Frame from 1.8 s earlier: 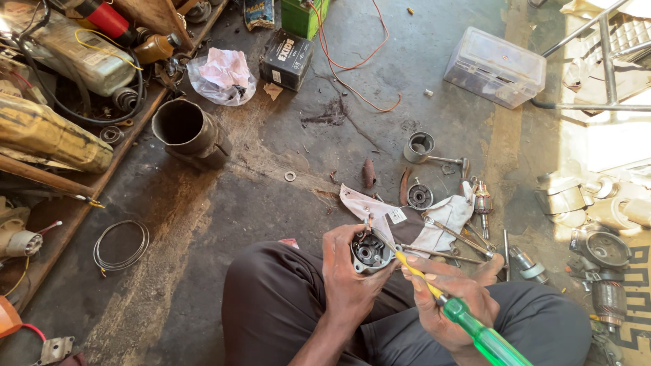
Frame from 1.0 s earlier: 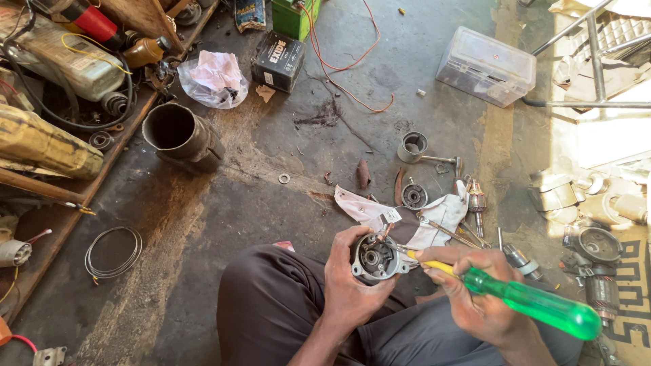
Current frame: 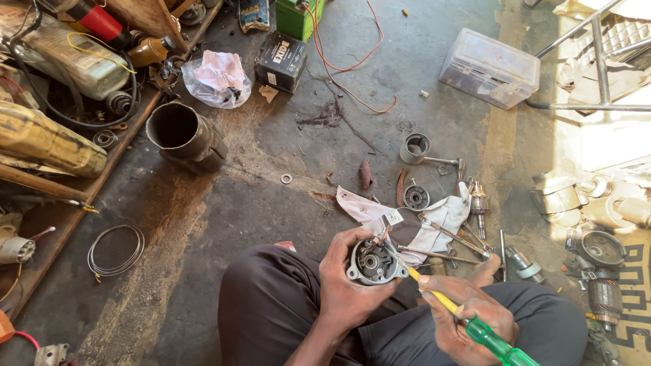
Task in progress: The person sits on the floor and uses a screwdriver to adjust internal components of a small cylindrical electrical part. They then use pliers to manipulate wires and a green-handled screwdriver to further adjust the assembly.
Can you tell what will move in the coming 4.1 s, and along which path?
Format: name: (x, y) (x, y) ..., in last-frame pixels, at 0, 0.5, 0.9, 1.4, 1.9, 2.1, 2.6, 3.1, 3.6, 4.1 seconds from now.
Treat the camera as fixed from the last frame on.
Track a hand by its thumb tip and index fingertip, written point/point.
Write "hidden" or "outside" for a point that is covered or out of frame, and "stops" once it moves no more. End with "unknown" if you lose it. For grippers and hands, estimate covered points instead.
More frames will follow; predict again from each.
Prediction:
round metal starter motor end housing: (373, 261) (380, 265) (380, 265) (377, 262) (386, 268) (387, 270) (391, 275) (398, 278) (398, 277) (392, 269)
green-handled screwdriver with yellow shaft: (476, 328) (492, 327) (487, 321) (483, 311) (480, 300) (490, 285) (490, 245) (502, 231) (507, 240) (553, 249)
left hand: (400, 274)/(369, 235) (403, 277)/(375, 238) (402, 279)/(376, 238) (399, 277)/(371, 237) (400, 282)/(380, 242) (399, 283)/(383, 242) (398, 290)/(391, 247) (406, 299)/(398, 250) (409, 300)/(397, 248) (410, 295)/(396, 245)
right hand: (431, 295)/(467, 308) (447, 296)/(475, 307) (444, 295)/(483, 299) (436, 284)/(475, 286) (433, 281)/(469, 280) (441, 274)/(473, 267) (444, 252)/(458, 246) (445, 264)/(454, 249) (438, 260)/(458, 250) (474, 256)/(497, 242)

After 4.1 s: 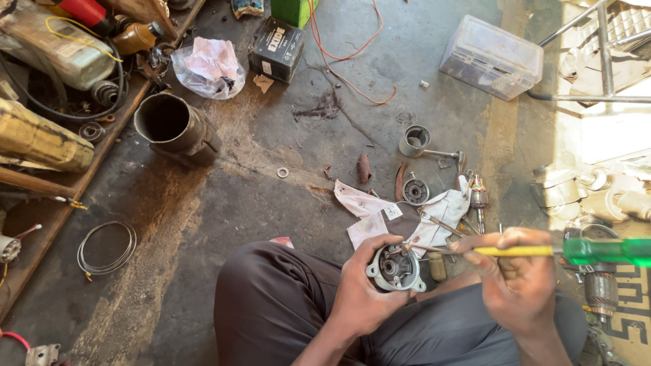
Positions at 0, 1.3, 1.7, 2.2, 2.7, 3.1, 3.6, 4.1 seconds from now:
round metal starter motor end housing: (394, 267) (381, 260) (385, 246) (362, 246) (380, 250) (383, 245) (387, 248) (392, 251)
green-handled screwdriver with yellow shaft: (565, 251) hidden hidden (415, 268) stops
slim metal ring spanner: (446, 225) (446, 225) (446, 225) (446, 225) (441, 218) (467, 201) (466, 262) (478, 253)
left hand: (413, 295)/(399, 243) (395, 258)/(369, 219) (403, 265)/(392, 248) (386, 261)/(376, 252) (405, 269)/(393, 251) (405, 271)/(394, 253) (406, 276)/(397, 260) (400, 278)/(400, 263)
right hand: (480, 255)/(504, 242) (405, 273)/(405, 258) (413, 263)/(409, 252) (454, 215)/(446, 208) (451, 228)/(452, 217) (467, 215)/(470, 213) (459, 286)/(432, 267) (457, 280)/(436, 256)

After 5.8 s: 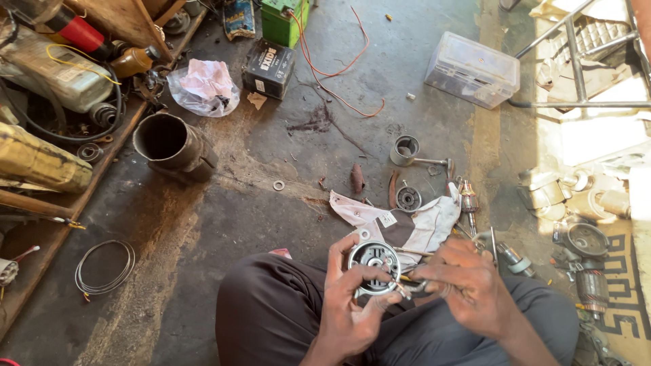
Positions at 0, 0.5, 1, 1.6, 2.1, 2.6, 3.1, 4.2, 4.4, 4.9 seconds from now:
round metal starter motor end housing: (373, 267) (392, 280) (386, 282) (375, 271) (379, 276) (371, 267) (379, 279) (385, 308) (385, 306) (384, 302)
slim metal ring spanner: (429, 283) (424, 306) (426, 298) (426, 290) (419, 306) (411, 298) (436, 298) (447, 307) (441, 306) (439, 307)
left hand: (397, 295)/(386, 277) (408, 312)/(403, 290) (413, 304)/(394, 281) (398, 293)/(386, 280) (406, 299)/(393, 287) (395, 287)/(382, 275) (404, 301)/(388, 293) (404, 322)/(393, 317) (402, 315)/(390, 317) (403, 309)/(387, 314)
right hand: (437, 285)/(418, 273) (419, 319)/(403, 302) (425, 295)/(405, 287) (426, 294)/(414, 287) (424, 311)/(405, 302) (423, 306)/(404, 306) (447, 303)/(425, 289) (423, 338)/(415, 319) (419, 334)/(414, 321) (421, 338)/(419, 324)

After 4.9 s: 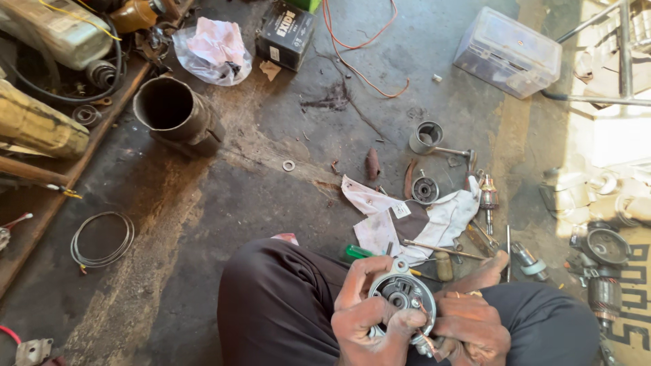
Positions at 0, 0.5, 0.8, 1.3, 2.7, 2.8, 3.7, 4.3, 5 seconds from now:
round metal starter motor end housing: (402, 303) (405, 306) (402, 298) (384, 269) (400, 284) (400, 285) (385, 274) (380, 270) (390, 275)
slim metal ring spanner: (458, 311) (462, 301) (465, 295) (470, 286) (453, 307) (453, 307) (411, 312) (471, 289) (463, 301)
left hand: (424, 315)/(403, 316) (431, 325)/(414, 320) (423, 312)/(408, 314) (403, 262)/(383, 284) (416, 280)/(397, 303) (416, 281)/(394, 303) (398, 270)/(380, 294) (393, 261)/(374, 281) (396, 272)/(376, 291)
right hand: (435, 342)/(432, 325) (433, 341)/(431, 330) (428, 332)/(420, 327) (430, 310)/(427, 293) (419, 329)/(430, 315) (420, 329)/(429, 315) (413, 319)/(414, 312) (418, 312)/(424, 303) (422, 314)/(424, 304)

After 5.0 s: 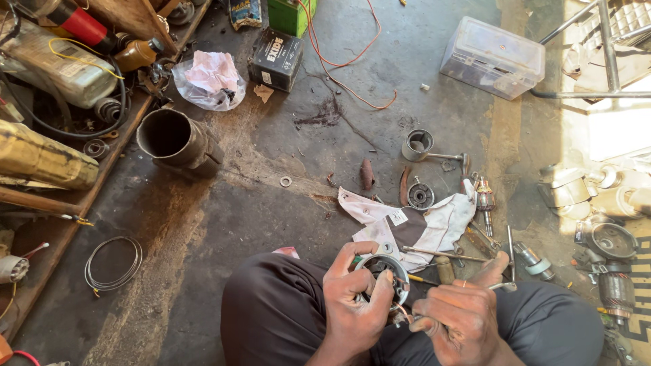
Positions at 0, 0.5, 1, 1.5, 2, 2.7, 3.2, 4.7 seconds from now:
round metal starter motor end housing: (381, 282) (381, 282) (381, 282) (382, 284) (382, 282) (382, 285) (391, 286) (381, 263)
slim metal ring spanner: (458, 302) (455, 301) (453, 302) (451, 303) (448, 304) (446, 307) (452, 303) (453, 232)
left hand: (388, 279)/(369, 298) (387, 279)/(369, 299) (386, 280)/(370, 299) (388, 281)/(372, 301) (388, 280)/(373, 302) (390, 283)/(374, 304) (382, 328)/(390, 281) (431, 299)/(353, 217)
right hand: (419, 318)/(420, 307) (416, 323)/(419, 309) (414, 322)/(418, 310) (414, 323)/(419, 314) (414, 326)/(419, 312) (410, 327)/(414, 315) (430, 307)/(411, 300) (460, 237)/(446, 229)

